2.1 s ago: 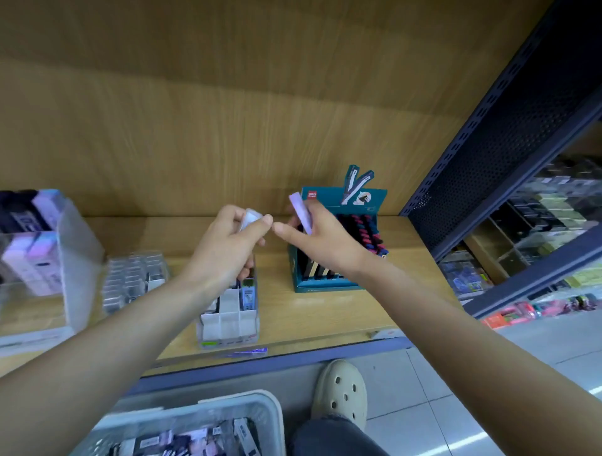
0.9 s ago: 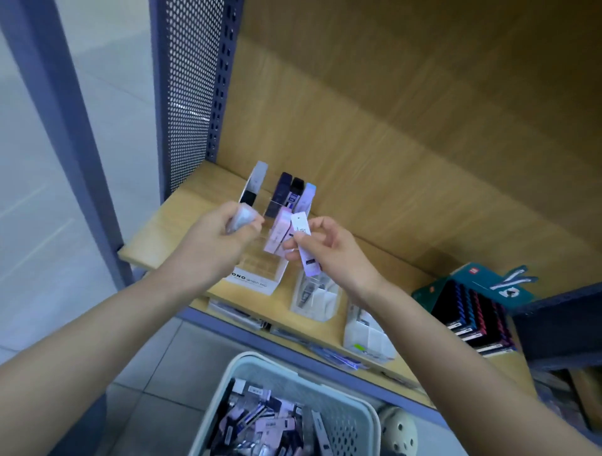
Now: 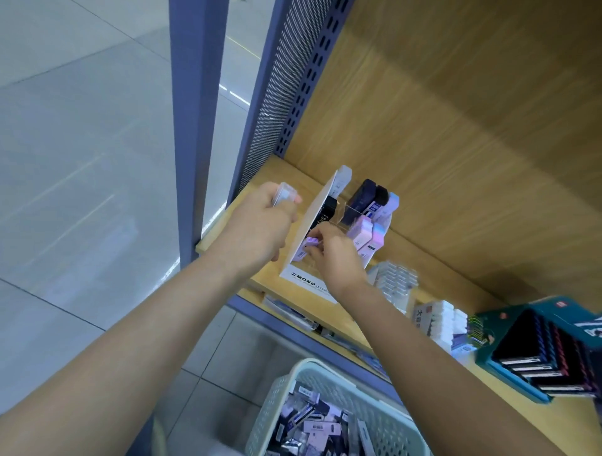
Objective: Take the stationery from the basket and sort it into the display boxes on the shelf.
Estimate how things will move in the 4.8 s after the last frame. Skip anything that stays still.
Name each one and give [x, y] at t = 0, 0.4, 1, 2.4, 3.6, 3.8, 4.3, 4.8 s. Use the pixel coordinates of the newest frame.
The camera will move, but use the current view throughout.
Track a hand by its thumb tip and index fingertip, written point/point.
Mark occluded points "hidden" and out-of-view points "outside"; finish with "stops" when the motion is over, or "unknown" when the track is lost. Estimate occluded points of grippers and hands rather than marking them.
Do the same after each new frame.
clear plastic lead case: [283, 196] [293, 203] [335, 265] [398, 290] hidden hidden hidden hidden
pink lead case: [322, 428] [322, 428] [322, 428] [322, 428] [322, 428] [322, 428] [315, 438] [337, 442]
left hand: [289, 201]/[303, 196] [295, 206]/[308, 211] [355, 273]/[342, 256] [379, 295]/[399, 285] [314, 432]/[321, 401] [303, 431]/[304, 401] [300, 423]/[293, 409] [300, 423]/[288, 401]
right hand: [309, 245]/[309, 240] [314, 234]/[317, 227] [348, 286]/[352, 278] [410, 291]/[412, 287] outside/[338, 433] [332, 445]/[334, 412] [322, 445]/[324, 431] [344, 451]/[342, 443]

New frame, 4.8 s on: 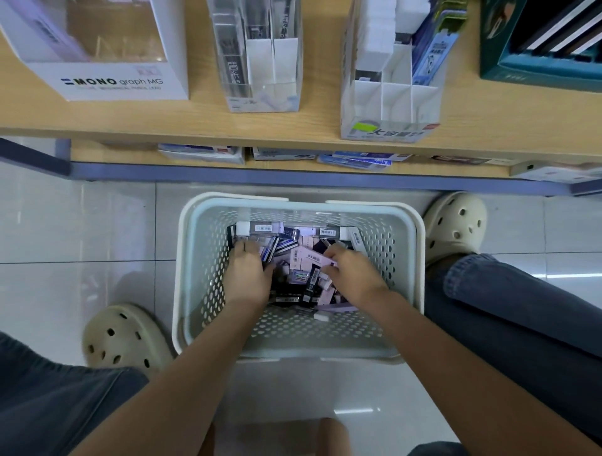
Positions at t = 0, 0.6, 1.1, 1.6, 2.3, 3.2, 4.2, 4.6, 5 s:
pink lead case: [316, 259] [328, 254] [294, 247] [180, 256] [161, 247] [48, 328] hidden hidden hidden
lavender lead case: hidden hidden [255, 236] [155, 224] [132, 215] [49, 267] hidden hidden hidden
black lead case with blue stripes: hidden hidden hidden hidden hidden [216, 281] [284, 32] outside outside
black lead case with blue stripes: hidden hidden hidden [293, 280] [293, 276] [202, 340] outside outside outside
left hand: [271, 258]/[253, 244] [269, 277]/[267, 275] [275, 246]/[280, 251] [182, 236]/[187, 249] [159, 227]/[168, 233] [166, 298]/[136, 348] outside outside outside
right hand: [326, 264]/[325, 256] [337, 262]/[333, 253] [306, 254]/[302, 253] [306, 273]/[296, 256] [303, 276]/[302, 263] [205, 304]/[195, 325] outside outside outside

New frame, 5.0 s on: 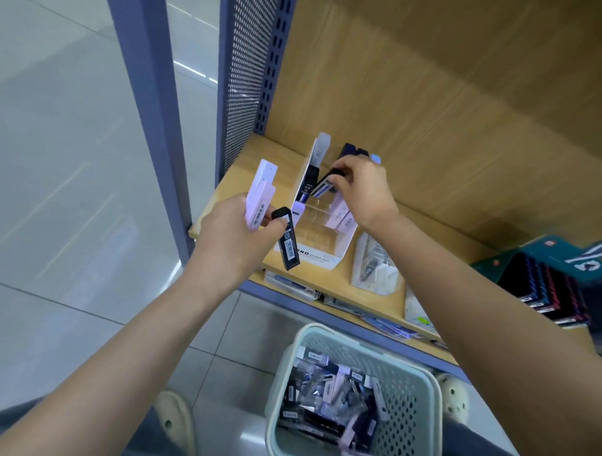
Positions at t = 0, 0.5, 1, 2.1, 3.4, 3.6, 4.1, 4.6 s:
pink lead case: [262, 204] [254, 206] [256, 205] [254, 193] [265, 212] [265, 216] [290, 245] [347, 257]
lavender lead case: [261, 186] [251, 188] [254, 186] [245, 179] [258, 199] [257, 203] [280, 221] [312, 223]
black lead case with blue stripes: [287, 239] [281, 238] [283, 237] [347, 216] [318, 192] [315, 195] [319, 189] [319, 189]
left hand: [282, 212]/[269, 225] [274, 209]/[262, 221] [278, 207]/[265, 215] [259, 206]/[256, 197] [265, 217]/[261, 215] [270, 218]/[265, 217] [275, 240]/[276, 243] [328, 242]/[322, 241]
right hand: [334, 173]/[331, 169] [331, 183]/[326, 177] [331, 172]/[331, 157] [349, 203]/[355, 216] [326, 177]/[331, 166] [319, 169]/[319, 170] [306, 229]/[307, 229] [359, 255]/[357, 250]

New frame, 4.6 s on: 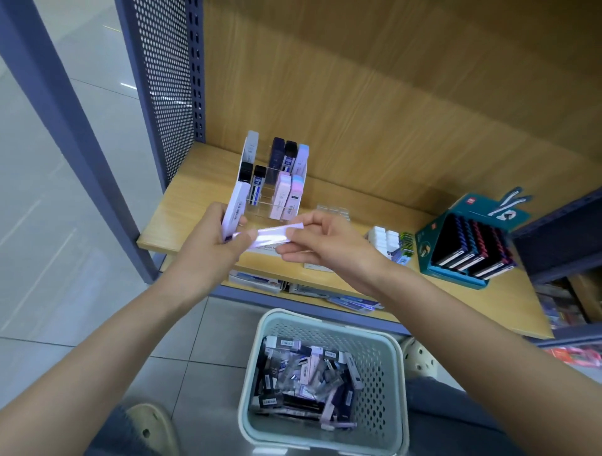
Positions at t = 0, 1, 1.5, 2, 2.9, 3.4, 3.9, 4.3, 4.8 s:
pink lead case: [275, 235] [281, 220] [245, 213] [240, 214] [234, 215] stops
lavender lead case: [235, 209] [213, 199] [190, 208] [193, 217] [218, 246] [305, 295] [385, 280] [396, 251] [302, 215]
left hand: [254, 225]/[246, 223] [209, 197]/[228, 213] [181, 221]/[185, 217] [183, 220]/[185, 222] [218, 245]/[216, 244] [303, 298]/[308, 285] [349, 272]/[353, 265] [317, 275]/[329, 252] [247, 279]/[257, 250]
right hand: [283, 231]/[282, 227] [273, 213]/[285, 215] [245, 201]/[247, 199] [241, 205]/[240, 203] [237, 238]/[230, 262] [311, 301]/[309, 301] [383, 286]/[385, 270] [400, 248]/[407, 245] [313, 203]/[307, 201]

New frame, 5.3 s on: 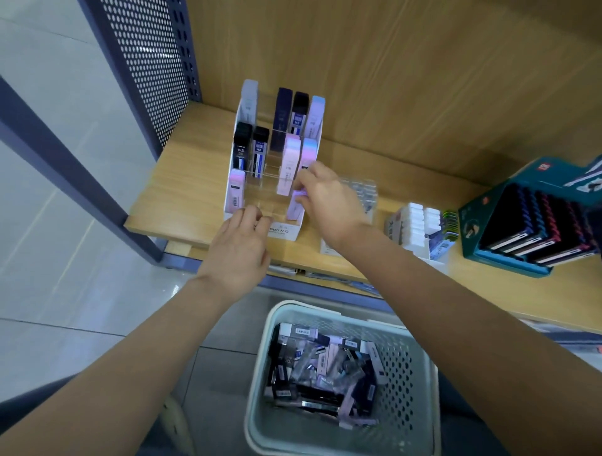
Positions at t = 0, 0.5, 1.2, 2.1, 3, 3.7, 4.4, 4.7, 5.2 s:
clear plastic lead case: [303, 359] [303, 359] [313, 361] [307, 344] [302, 338] [304, 356] [334, 347] [311, 333] [198, 228]
clear plastic lead case: [337, 366] [337, 366] [343, 364] [348, 348] [327, 361] [358, 363] [436, 370] [427, 337] [408, 264]
shiny iridescent lead case: hidden hidden hidden hidden hidden hidden [375, 332] [359, 320] [268, 231]
lavender lead case: hidden hidden hidden hidden hidden [357, 352] [376, 335] [392, 319] [370, 262]
left hand: [251, 256]/[262, 226] [246, 263]/[259, 226] [317, 375]/[313, 346] [303, 347]/[301, 349] [311, 337]/[303, 351] [313, 351]/[314, 366] [359, 340]/[363, 363] [340, 322]/[345, 359] [244, 218]/[239, 254]
right hand: [303, 189]/[298, 183] [306, 206]/[306, 197] [343, 373]/[343, 349] [343, 354]/[342, 359] [330, 340]/[322, 348] [370, 351]/[364, 356] [394, 318]/[388, 324] [401, 294]/[389, 301] [371, 224]/[343, 247]

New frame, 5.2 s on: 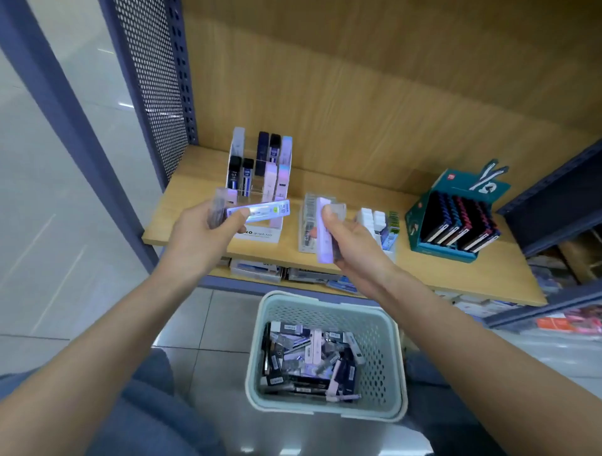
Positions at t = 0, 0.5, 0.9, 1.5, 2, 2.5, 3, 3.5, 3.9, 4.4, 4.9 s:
clear plastic lead case: [218, 208] [180, 185] [186, 186] [194, 190] [196, 189] [201, 189] [226, 187] [257, 190] [265, 195] stops
clear plastic lead case: [338, 216] [291, 183] [286, 191] [274, 203] [280, 197] [303, 199] [329, 202] [340, 216] [323, 211] [321, 216] hidden
shiny iridescent lead case: [259, 212] [218, 192] [220, 195] [226, 199] [228, 198] [232, 198] [256, 199] [283, 203] [290, 208] [295, 211] [293, 212]
lavender lead case: [325, 230] [283, 194] [280, 203] [274, 214] [277, 207] stops
left hand: [243, 205]/[242, 225] [201, 177]/[201, 201] [205, 179]/[206, 201] [212, 183]/[213, 204] [214, 183]/[216, 203] [219, 186]/[220, 204] [246, 183]/[245, 201] [276, 190]/[275, 205] [282, 194]/[281, 211] stops
right hand: [322, 206]/[308, 226] [274, 190]/[277, 193] [276, 205]/[283, 207] [282, 206]/[283, 199] [277, 201]/[286, 195] [275, 180]/[279, 200] [322, 195]/[318, 199] [339, 205]/[339, 206] [332, 206]/[333, 202] [323, 217]/[323, 212] [314, 206]/[304, 218]

